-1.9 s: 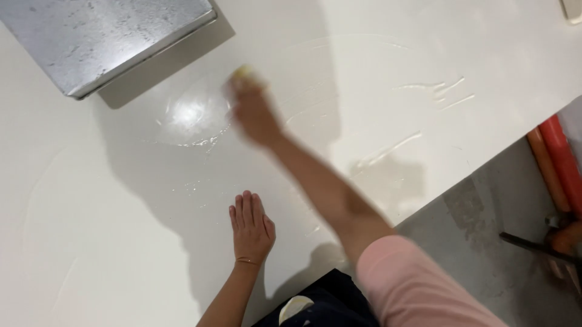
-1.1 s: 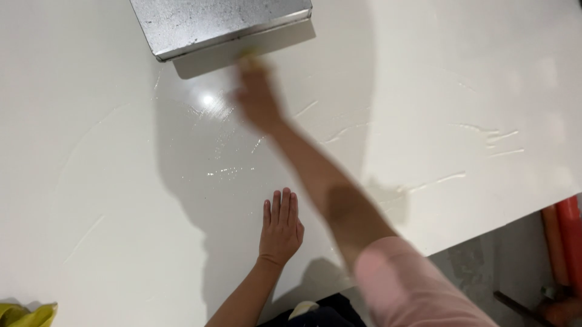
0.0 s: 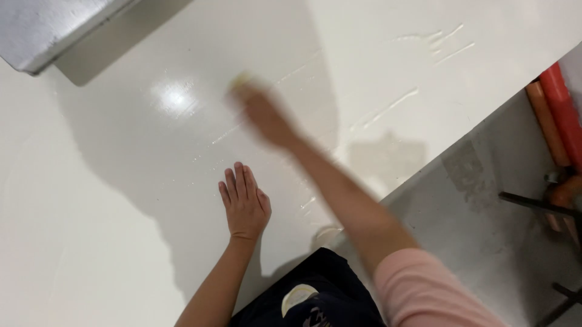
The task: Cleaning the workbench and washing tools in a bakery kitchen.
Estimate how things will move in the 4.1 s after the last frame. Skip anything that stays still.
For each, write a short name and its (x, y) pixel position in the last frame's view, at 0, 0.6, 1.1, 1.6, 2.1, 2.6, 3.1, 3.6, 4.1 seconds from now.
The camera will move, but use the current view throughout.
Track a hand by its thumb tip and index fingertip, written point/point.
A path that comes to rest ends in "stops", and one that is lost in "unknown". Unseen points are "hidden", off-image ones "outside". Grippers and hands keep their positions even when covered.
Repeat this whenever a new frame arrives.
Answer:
yellow sponge: (242, 87) (197, 153) (381, 50) (458, 46) (390, 166) (380, 190) (471, 123) (360, 204) (311, 228)
left hand: (259, 192)/(245, 168) (262, 197)/(249, 174) (263, 190)/(249, 166) (309, 157)/(292, 143) (358, 145)/(348, 124) (360, 144)/(351, 124) (300, 217)/(281, 199) (304, 203)/(294, 182) (307, 192)/(301, 173)
right hand: (242, 119)/(232, 100) (208, 177)/(199, 159) (357, 86)/(370, 59) (437, 89)/(437, 67) (395, 189)/(388, 166) (384, 215)/(376, 191) (448, 149)/(449, 126) (374, 208)/(360, 204) (327, 231)/(314, 225)

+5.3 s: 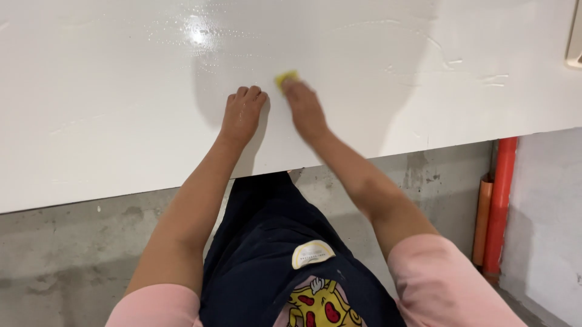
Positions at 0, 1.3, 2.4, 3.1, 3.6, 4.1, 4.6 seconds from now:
yellow sponge: (287, 82) (320, 96) outside (155, 33) outside outside outside
left hand: (254, 111)/(264, 99) (274, 75)/(270, 49) (203, 77)/(178, 51) (201, 73)/(174, 47) stops
right hand: (294, 92)/(289, 79) (322, 111)/(317, 92) outside (179, 21)/(151, 3) outside outside outside

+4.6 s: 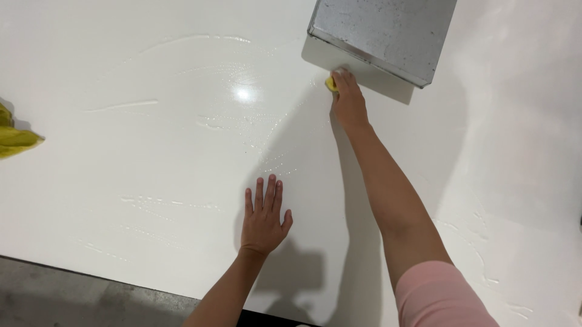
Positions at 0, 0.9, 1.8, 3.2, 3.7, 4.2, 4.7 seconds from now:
yellow sponge: (334, 84) (301, 93) (362, 188) (560, 251) (527, 128) (565, 175) (573, 248)
left hand: (286, 210)/(276, 181) (288, 210)/(278, 181) (291, 211)/(289, 189) (467, 228)/(472, 204) (463, 226)/(468, 201) stops
right hand: (337, 92)/(333, 71) (310, 103)/(300, 85) (376, 204)/(374, 185) (547, 243)/(569, 251) (513, 142)/(529, 128) (545, 180)/(562, 170) (546, 249)/(567, 242)

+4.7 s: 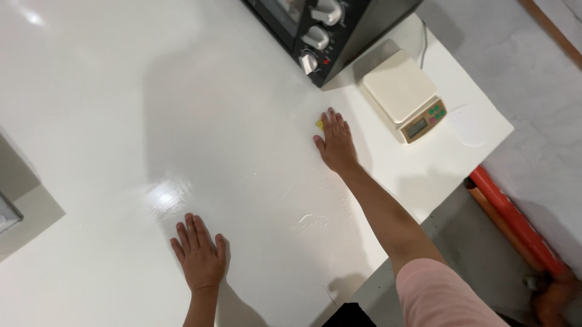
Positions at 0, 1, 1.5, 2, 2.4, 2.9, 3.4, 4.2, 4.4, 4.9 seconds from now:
yellow sponge: (323, 124) (368, 175) (305, 265) outside (278, 301) outside (312, 223) (330, 238) outside outside
left hand: (218, 236)/(193, 217) (216, 238)/(191, 220) (198, 291)/(182, 272) outside outside outside outside/(160, 324) outside outside outside
right hand: (310, 148)/(315, 124) (343, 185)/(369, 167) (300, 282)/(300, 253) outside (267, 316)/(276, 290) outside (298, 234)/(318, 213) (326, 252)/(331, 228) outside/(241, 326) outside/(146, 326)

